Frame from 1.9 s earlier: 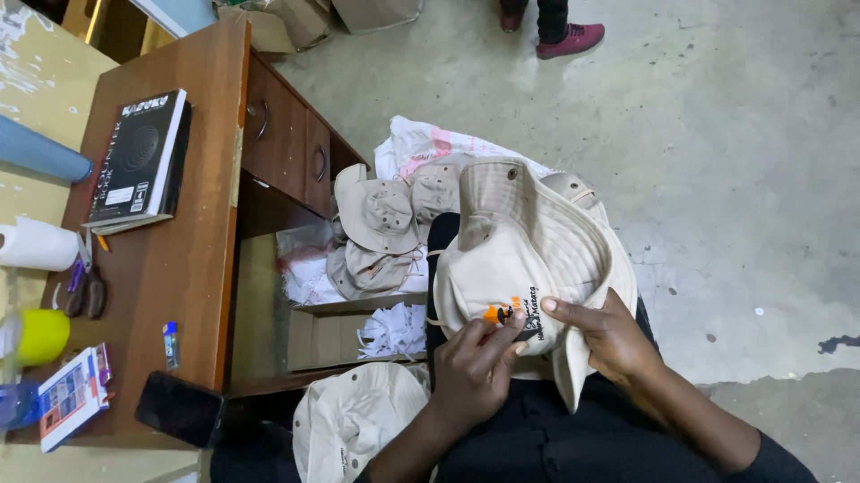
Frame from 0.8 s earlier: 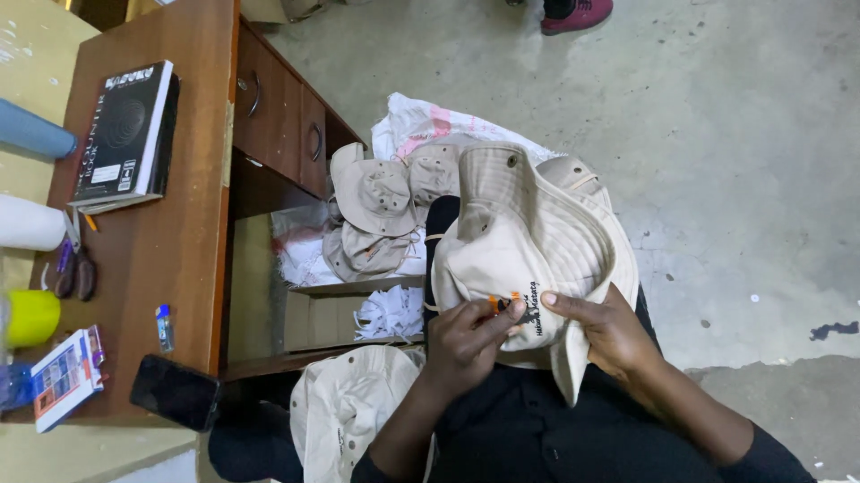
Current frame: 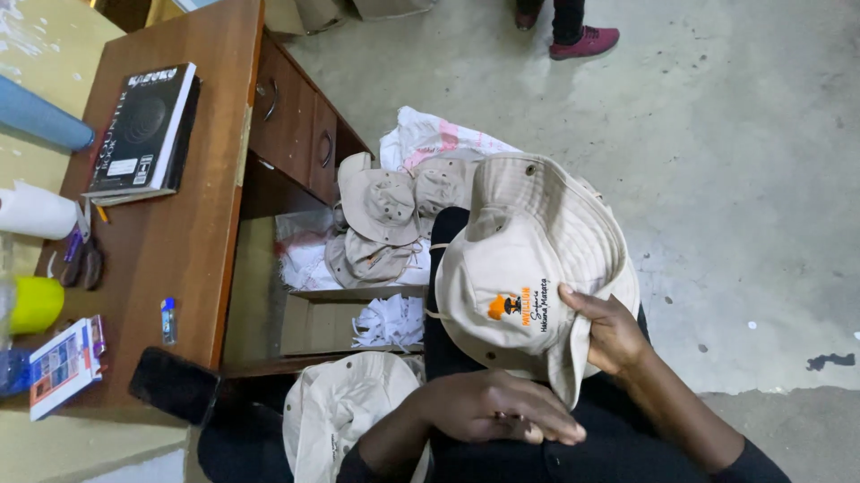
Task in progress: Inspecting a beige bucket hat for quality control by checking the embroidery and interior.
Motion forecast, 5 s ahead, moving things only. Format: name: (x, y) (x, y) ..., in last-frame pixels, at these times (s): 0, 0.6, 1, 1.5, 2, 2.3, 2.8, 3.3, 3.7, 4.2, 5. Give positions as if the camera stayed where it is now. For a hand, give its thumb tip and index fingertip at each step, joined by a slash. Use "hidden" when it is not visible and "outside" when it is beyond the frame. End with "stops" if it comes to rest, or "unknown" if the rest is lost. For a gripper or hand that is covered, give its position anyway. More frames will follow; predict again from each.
beige bucket hat with orange logo: (535, 268) (528, 274) (541, 167) (536, 252) (532, 254) (537, 255) (528, 263) (553, 244) (531, 257) (537, 256) (563, 270)
red thread snips: hidden hidden hidden (205, 293) (193, 316) stops
white embroidery backing paper: hidden hidden (545, 232) (516, 286) (520, 283) (545, 280) (530, 291) (546, 278) (537, 295) (532, 282) (523, 313)
left hand: (531, 426)/(574, 419) (428, 293)/(423, 258) (384, 280)/(372, 260) (207, 299)/(185, 299) (349, 279)/(349, 264) (513, 296)/(517, 292) (521, 308)/(528, 275) (397, 285)/(403, 284) (521, 296)/(512, 278) (493, 274)/(492, 280) (518, 307)/(514, 292)
right hand: (563, 291)/(529, 289) (539, 294)/(537, 258) (537, 289)/(528, 258) (504, 374)/(497, 312) (513, 331)/(497, 323) (537, 317)/(520, 302) (541, 282)/(540, 276) (575, 271)/(576, 272) (561, 293)/(557, 291) (533, 314)/(517, 307) (531, 305)/(543, 298)

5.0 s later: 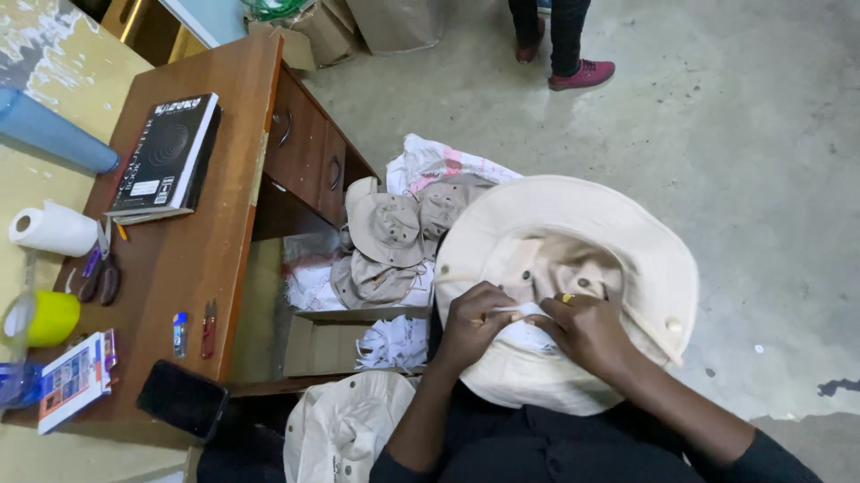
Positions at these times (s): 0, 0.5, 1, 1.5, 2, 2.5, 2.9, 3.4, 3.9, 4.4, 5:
beige bucket hat with orange logo: (564, 284) (562, 294) (554, 295) (567, 305) (562, 302) (563, 307) (565, 315) (554, 320) (549, 322) (578, 254) (577, 317)
white embroidery backing paper: (527, 326) (539, 314) (547, 329) (547, 331) (541, 325) (546, 338) (569, 348) (537, 338) (558, 335) (535, 312) (559, 324)
left hand: (522, 320)/(518, 305) (491, 288)/(501, 279) (514, 292)/(512, 295) (511, 302)/(506, 313) (504, 304)/(508, 304) (514, 317)/(508, 307) (529, 334)/(526, 331) (489, 314)/(491, 338) (528, 326)/(524, 319) (507, 296)/(524, 276) (546, 285)/(548, 283)
right hand: (534, 318)/(546, 312) (528, 305)/(535, 280) (516, 275)/(517, 289) (519, 291)/(523, 287) (518, 313)/(556, 315) (526, 314)/(532, 309) (546, 326)/(548, 333) (549, 322)/(531, 313) (524, 339)/(507, 303) (532, 311)/(513, 268) (547, 263)/(524, 242)

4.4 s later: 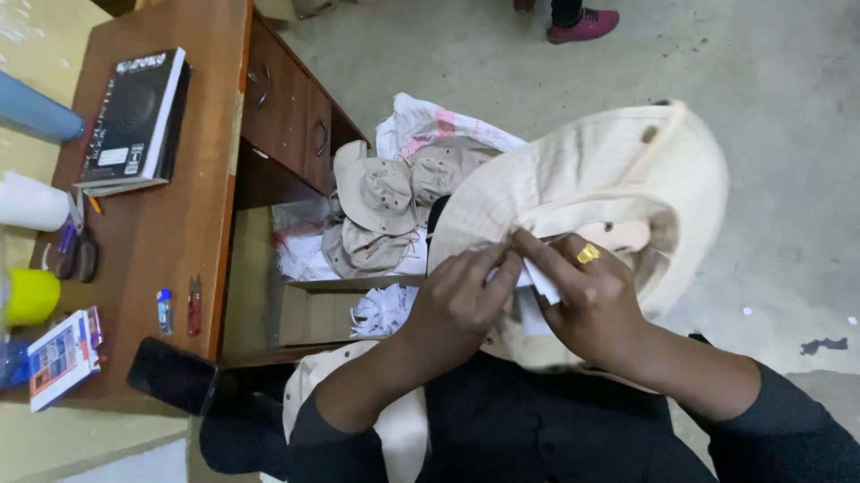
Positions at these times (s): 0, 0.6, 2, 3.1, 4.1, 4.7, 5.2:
beige bucket hat with orange logo: (585, 228) (577, 292) (566, 305) (508, 267) (506, 276) (529, 252) (513, 278)
white embroidery backing paper: (536, 290) (559, 299) (557, 289) (526, 284) (552, 315) (574, 270) (558, 309)
left hand: (507, 274)/(526, 253) (547, 260)/(549, 257) (489, 291)/(497, 287) (504, 255)/(499, 249) (527, 283)/(515, 278) (549, 338)/(537, 343) (531, 275)/(513, 265)
right hand: (532, 288)/(513, 243) (548, 236)/(524, 213) (565, 226)/(574, 243) (575, 253)/(572, 275) (556, 250)/(548, 250) (587, 222)/(588, 229) (544, 275)/(550, 249)

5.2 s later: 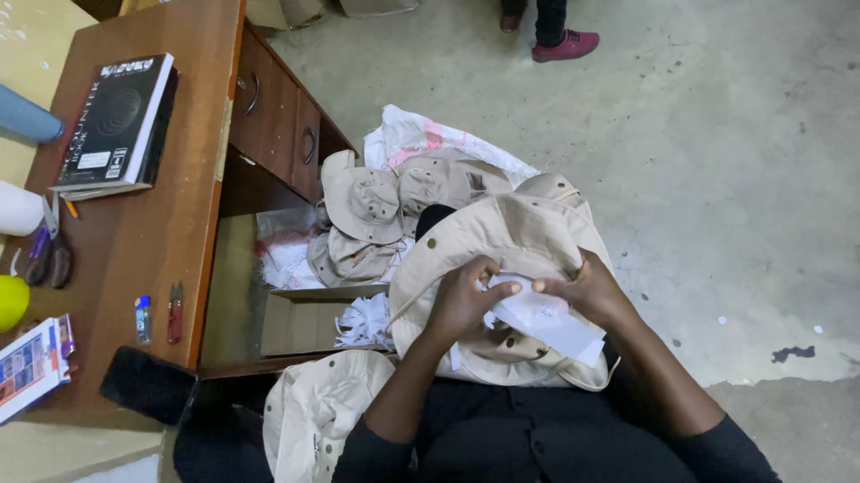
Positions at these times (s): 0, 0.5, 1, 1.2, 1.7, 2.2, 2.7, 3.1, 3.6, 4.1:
beige bucket hat with orange logo: (500, 288) (502, 290) (509, 270) (503, 278) (495, 277) (484, 299) (505, 265) (505, 270) (543, 258) (553, 245)
white embroidery backing paper: (544, 319) (550, 325) (563, 278) (547, 301) (519, 295) (523, 330) (461, 317) (513, 300) (373, 297) hidden
left hand: (517, 286)/(500, 276) (539, 297)/(523, 290) (561, 389)/(570, 388) (493, 283)/(507, 260) (530, 333)/(540, 312) (562, 364)/(548, 361) (479, 287)/(488, 266) (514, 298)/(517, 280) (384, 294)/(389, 284) (333, 279)/(310, 299)
right hand: (530, 286)/(536, 260) (536, 271)/(538, 282) (572, 223)/(578, 243) (561, 240)/(562, 259) (543, 262)/(559, 280) (524, 293)/(523, 287) (555, 250)/(566, 250) (538, 262)/(553, 254) (595, 230)/(602, 220) (588, 240)/(594, 232)

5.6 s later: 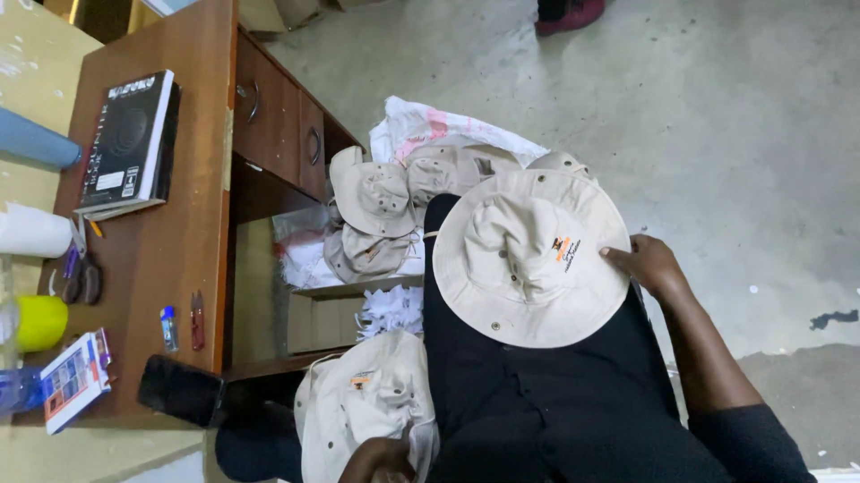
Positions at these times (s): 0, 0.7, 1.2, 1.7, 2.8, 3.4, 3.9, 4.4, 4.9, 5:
beige bucket hat with orange logo: (531, 258) (571, 244) (524, 254) (515, 257) (538, 257) stops
red thread snips: (196, 321) (196, 321) (196, 321) hidden (512, 316) (519, 312) (520, 309) (520, 309) (510, 306) (514, 304)
left hand: (406, 452)/(401, 413) (535, 265)/(513, 246) (422, 283)/(432, 273) (221, 322)/(211, 308) (519, 330)/(519, 296) (519, 330)/(517, 295) (519, 330)/(516, 296) (516, 327)/(513, 296) (506, 321)/(501, 292) (508, 321)/(505, 294)
right hand: (604, 254)/(621, 249) (607, 262)/(586, 236) (537, 296)/(524, 267) (538, 310)/(521, 269) (566, 297)/(546, 277) (557, 334)/(568, 296) (565, 302)/(541, 287) (569, 292)/(543, 278) (565, 291)/(531, 279) (563, 288)/(529, 280)

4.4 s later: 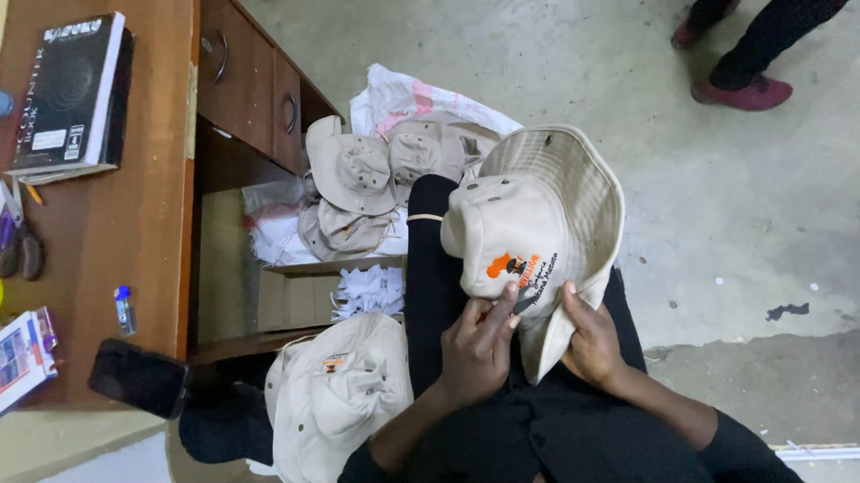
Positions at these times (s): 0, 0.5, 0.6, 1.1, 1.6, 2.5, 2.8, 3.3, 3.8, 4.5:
beige bucket hat with orange logo: (533, 244) (532, 247) (532, 243) (536, 246) (532, 247) (534, 247) (522, 248) stops
red thread snips: (520, 303) (510, 302) (514, 300) (519, 301) (514, 301) (514, 294) (499, 296) (499, 297) (504, 296) (498, 290)
left hand: (512, 320)/(511, 289) (501, 314)/(499, 284) (503, 314)/(503, 286) (509, 319)/(509, 286) (503, 319)/(510, 293) (497, 312)/(506, 289) (496, 314)/(489, 277) (498, 310)/(493, 277) (505, 310)/(501, 280) (497, 301)/(493, 276)
right hand: (567, 284)/(538, 268) (562, 283)/(526, 268) (561, 280)/(524, 269) (562, 289)/(531, 268) (558, 292)/(534, 266) (555, 295)/(529, 270) (557, 309)/(521, 280) (559, 277)/(515, 276) (553, 273)/(514, 283) (543, 281)/(510, 290)

